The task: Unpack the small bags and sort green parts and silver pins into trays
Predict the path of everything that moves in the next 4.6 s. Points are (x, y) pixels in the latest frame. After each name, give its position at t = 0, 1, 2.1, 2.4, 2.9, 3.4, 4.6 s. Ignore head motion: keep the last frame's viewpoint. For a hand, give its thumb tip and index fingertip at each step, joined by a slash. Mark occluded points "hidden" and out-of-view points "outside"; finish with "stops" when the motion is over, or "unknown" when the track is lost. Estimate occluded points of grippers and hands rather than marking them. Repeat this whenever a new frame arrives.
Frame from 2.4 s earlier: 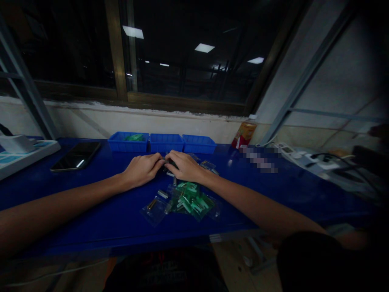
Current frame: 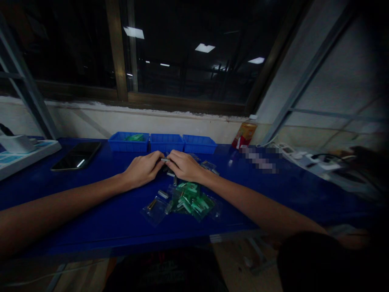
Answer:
silver metal pin: (165, 160) (166, 160) (187, 141) (186, 141) (185, 142) hidden hidden
silver metal pin: hidden hidden hidden hidden hidden (168, 169) (163, 161)
left hand: (163, 162)/(162, 160) (164, 162)/(163, 160) (166, 174)/(170, 171) (167, 175)/(170, 170) (166, 175)/(170, 171) (167, 175)/(170, 173) (160, 160)/(159, 160)
right hand: (166, 163)/(168, 164) (167, 165)/(166, 162) (188, 143)/(188, 142) (187, 144)/(188, 143) (184, 143)/(187, 141) (184, 144)/(186, 141) (167, 164)/(166, 161)

